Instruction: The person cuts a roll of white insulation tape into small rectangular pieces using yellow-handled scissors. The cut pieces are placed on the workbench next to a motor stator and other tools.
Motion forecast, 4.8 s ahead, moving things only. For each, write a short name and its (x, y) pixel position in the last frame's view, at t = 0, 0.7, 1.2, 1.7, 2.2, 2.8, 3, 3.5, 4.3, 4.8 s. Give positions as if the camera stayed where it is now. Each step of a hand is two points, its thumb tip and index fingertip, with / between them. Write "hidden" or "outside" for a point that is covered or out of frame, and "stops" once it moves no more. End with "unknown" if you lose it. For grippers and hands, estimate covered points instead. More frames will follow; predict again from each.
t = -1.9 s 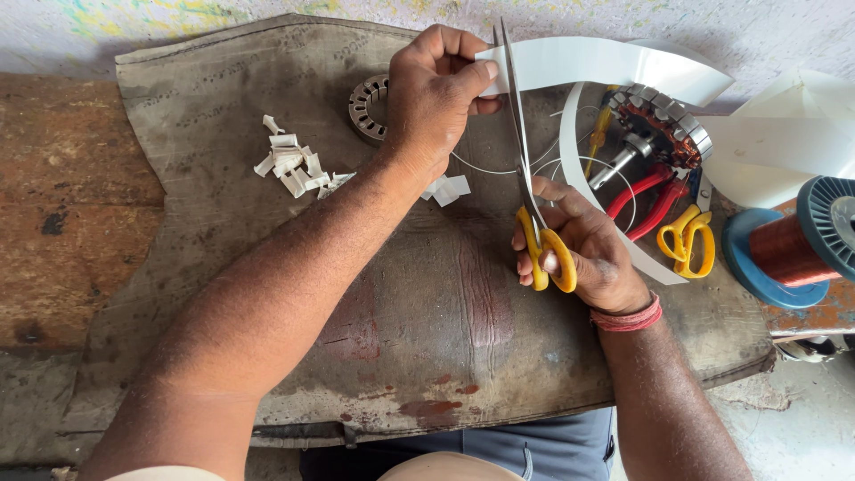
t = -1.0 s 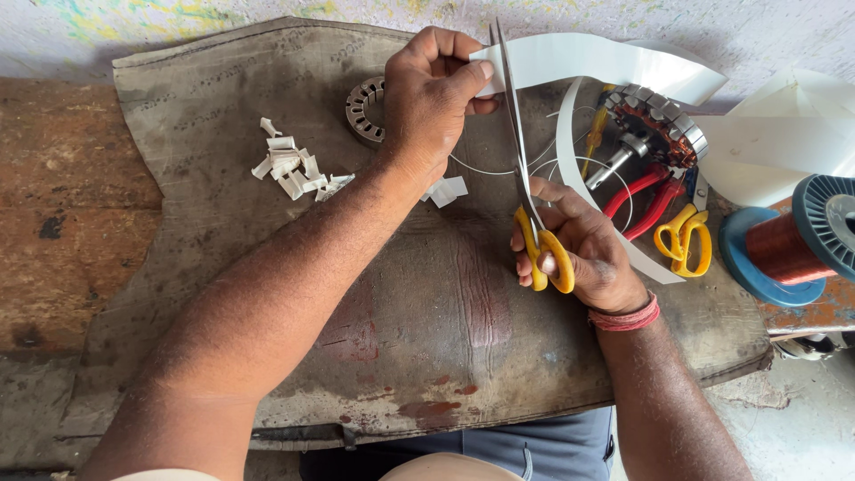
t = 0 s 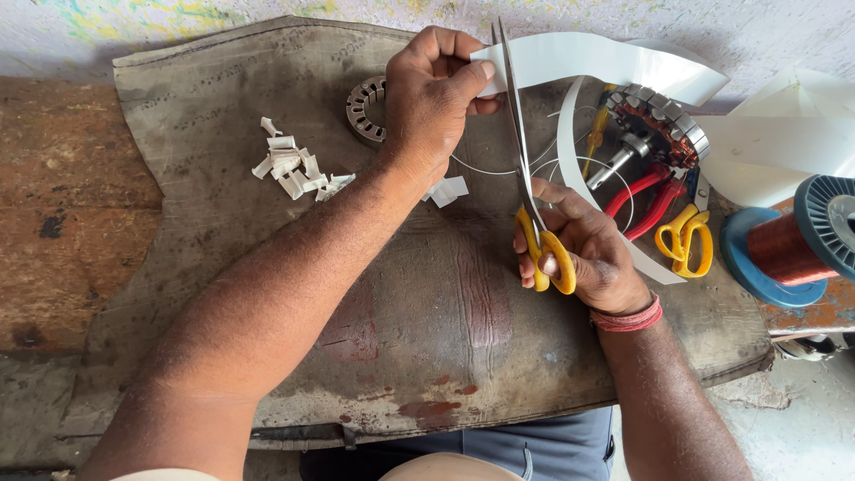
large yellow-handled scissors: (530, 204) (530, 205) (529, 208) (575, 185) (523, 219) (537, 200) stops
long white insulation strip: (637, 63) (632, 64) (630, 65) (647, 66) (610, 44) (639, 69) (639, 62) (636, 53) stops
left hand: (487, 64)/(480, 55) (487, 59)/(481, 60) (479, 65)/(469, 70) (465, 149)/(463, 136) (428, 28)/(428, 17) (496, 78)/(497, 57) (497, 80)/(497, 64) stops
right hand: (543, 262)/(526, 184) (542, 258)/(526, 188) (543, 264)/(525, 193) (590, 239)/(575, 167) (568, 267)/(518, 200) (550, 250)/(531, 180) stops

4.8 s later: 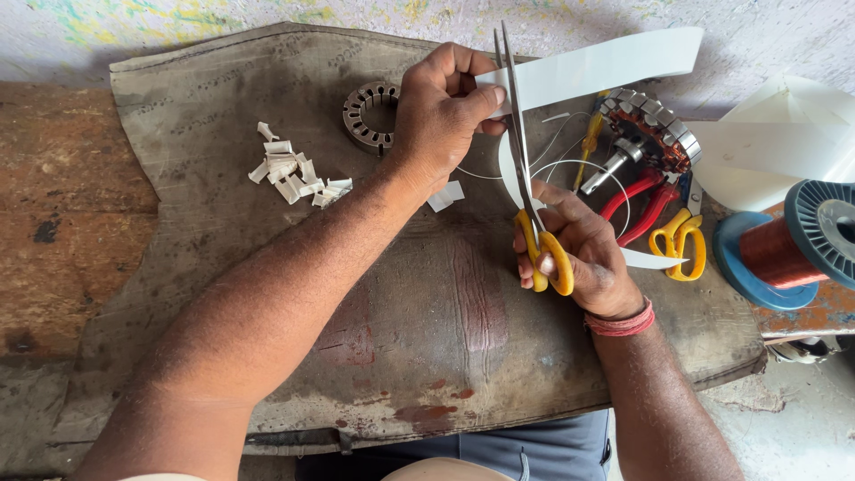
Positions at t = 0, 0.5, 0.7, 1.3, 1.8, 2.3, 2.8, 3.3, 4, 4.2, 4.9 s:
large yellow-handled scissors: (530, 207) (528, 209) (529, 210) (530, 209) (535, 207) (531, 202) (522, 205) (523, 206) (522, 189) (520, 190) (517, 202)
long white insulation strip: (625, 60) (624, 57) (623, 57) (615, 82) (614, 92) (601, 41) (601, 41) (602, 47) (619, 35) (624, 40) (613, 42)
left hand: (497, 89)/(493, 76) (496, 86)/(491, 77) (497, 82)/(491, 82) (491, 87)/(480, 89) (450, 109)/(459, 101) (464, 56)/(460, 36) (484, 65)/(476, 58) (485, 67)/(479, 56) (483, 65)/(480, 39) (481, 60)/(479, 31) (489, 69)/(483, 39)
right hand: (543, 258)/(526, 187) (540, 255)/(530, 187) (541, 262)/(526, 191) (550, 264)/(532, 194) (553, 261)/(534, 188) (559, 255)/(526, 184) (530, 259)/(526, 181) (531, 259)/(523, 183) (532, 215)/(521, 168) (523, 215)/(517, 167) (516, 247)/(516, 182)

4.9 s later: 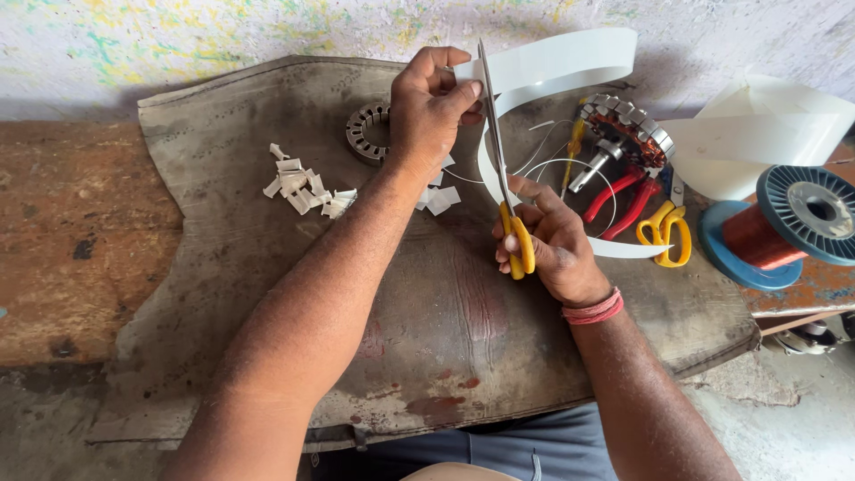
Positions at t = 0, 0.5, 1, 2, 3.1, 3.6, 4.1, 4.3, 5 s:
large yellow-handled scissors: (506, 198) (506, 196) (508, 199) (507, 201) (504, 207) (505, 209) (537, 184) (528, 190) (513, 201)
long white insulation strip: (581, 52) (587, 61) (587, 63) (582, 63) (570, 67) (572, 74) (527, 101) (539, 99) (524, 70)
left hand: (475, 82)/(467, 57) (479, 81)/(475, 62) (478, 81)/(475, 59) (478, 83)/(474, 61) (464, 76)/(463, 81) (464, 77)/(460, 79) (451, 132)/(455, 125) (444, 147)/(459, 136) (469, 83)/(467, 67)
right hand: (507, 238)/(505, 180) (508, 240)/(507, 180) (510, 242)/(509, 182) (508, 243)/(508, 183) (513, 249)/(503, 192) (516, 250)/(504, 194) (549, 224)/(538, 170) (539, 225)/(529, 175) (526, 241)/(505, 181)

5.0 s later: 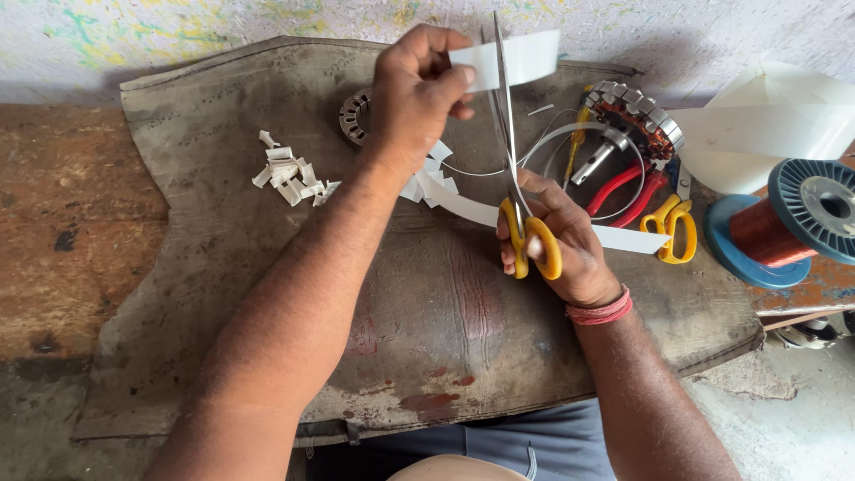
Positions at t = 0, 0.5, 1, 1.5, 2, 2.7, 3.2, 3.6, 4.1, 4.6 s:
large yellow-handled scissors: (517, 198) (510, 197) (510, 198) (513, 200) (513, 202) (512, 208) (510, 210) (566, 174) (571, 205) (577, 243)
long white insulation strip: (532, 56) (538, 61) (538, 61) (539, 63) (538, 61) (532, 63) (531, 42) (508, 40) (591, 25) (563, 67)
small white insulation piece: hidden hidden hidden hidden hidden hidden (449, 54) (407, 13) (397, 34) (428, 37)
left hand: (472, 69)/(470, 52) (475, 70)/(473, 54) (479, 72)/(475, 58) (480, 71)/(475, 59) (479, 70)/(474, 58) (471, 71)/(469, 70) (447, 52)/(443, 50) (413, 23)/(409, 9) (404, 37)/(398, 53) (435, 38)/(429, 48)
right hand: (530, 242)/(509, 176) (509, 248)/(511, 175) (514, 249)/(510, 175) (519, 253)/(511, 176) (515, 252)/(510, 178) (523, 254)/(511, 188) (525, 260)/(507, 194) (591, 183)/(572, 156) unknown

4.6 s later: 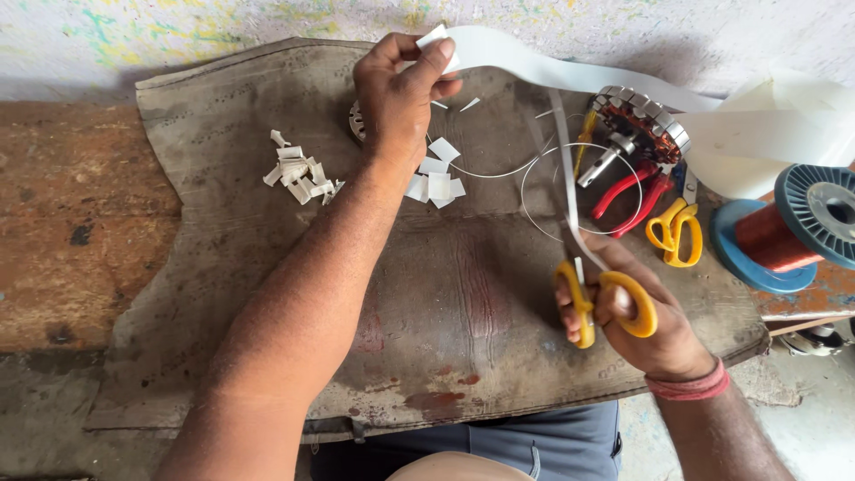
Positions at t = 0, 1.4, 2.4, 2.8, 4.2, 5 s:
large yellow-handled scissors: (581, 247) (536, 211) (527, 215) (526, 216) stops
small white insulation piece: (437, 45) (447, 212) stops
left hand: (443, 46)/(437, 56) (502, 96)/(495, 104) (485, 88)/(483, 99) (484, 88)/(484, 98) stops
right hand: (618, 286)/(566, 231) (547, 249)/(533, 195) (536, 258)/(524, 199) (536, 259)/(524, 200) (534, 269)/(522, 202) (531, 274)/(524, 205)

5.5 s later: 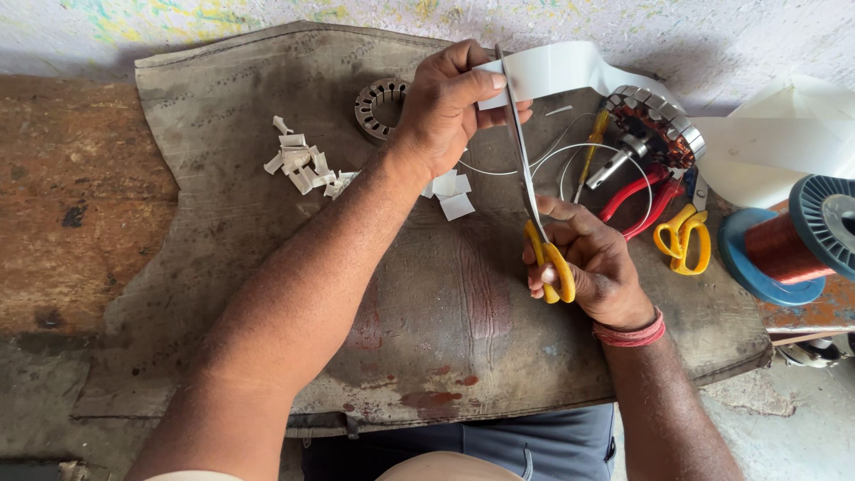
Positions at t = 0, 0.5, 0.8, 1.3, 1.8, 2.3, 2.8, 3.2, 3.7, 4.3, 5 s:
large yellow-handled scissors: (536, 219) (565, 206) (555, 212) (549, 218) (545, 216) (543, 217) stops
long white insulation strip: (584, 64) (580, 105) (581, 103) (583, 74) (591, 44) (595, 61) (596, 60) (598, 61) (596, 60) stops
small white insulation piece: hidden hidden (468, 154) (475, 214) stops
left hand: (497, 79)/(494, 83) (464, 158)/(471, 146) (476, 141)/(468, 142) (479, 102)/(469, 101) (476, 55)/(473, 19) (502, 72)/(501, 51) (504, 74)/(502, 57) (505, 74)/(505, 58) (507, 73)/(503, 58) (506, 72)/(503, 57) (498, 66)/(494, 69)
right hand: (544, 271)/(537, 203) (577, 256)/(569, 192) (571, 260)/(559, 196) (566, 265)/(547, 201) (575, 262)/(539, 198) (552, 269)/(538, 199) (548, 270)/(539, 197) stops

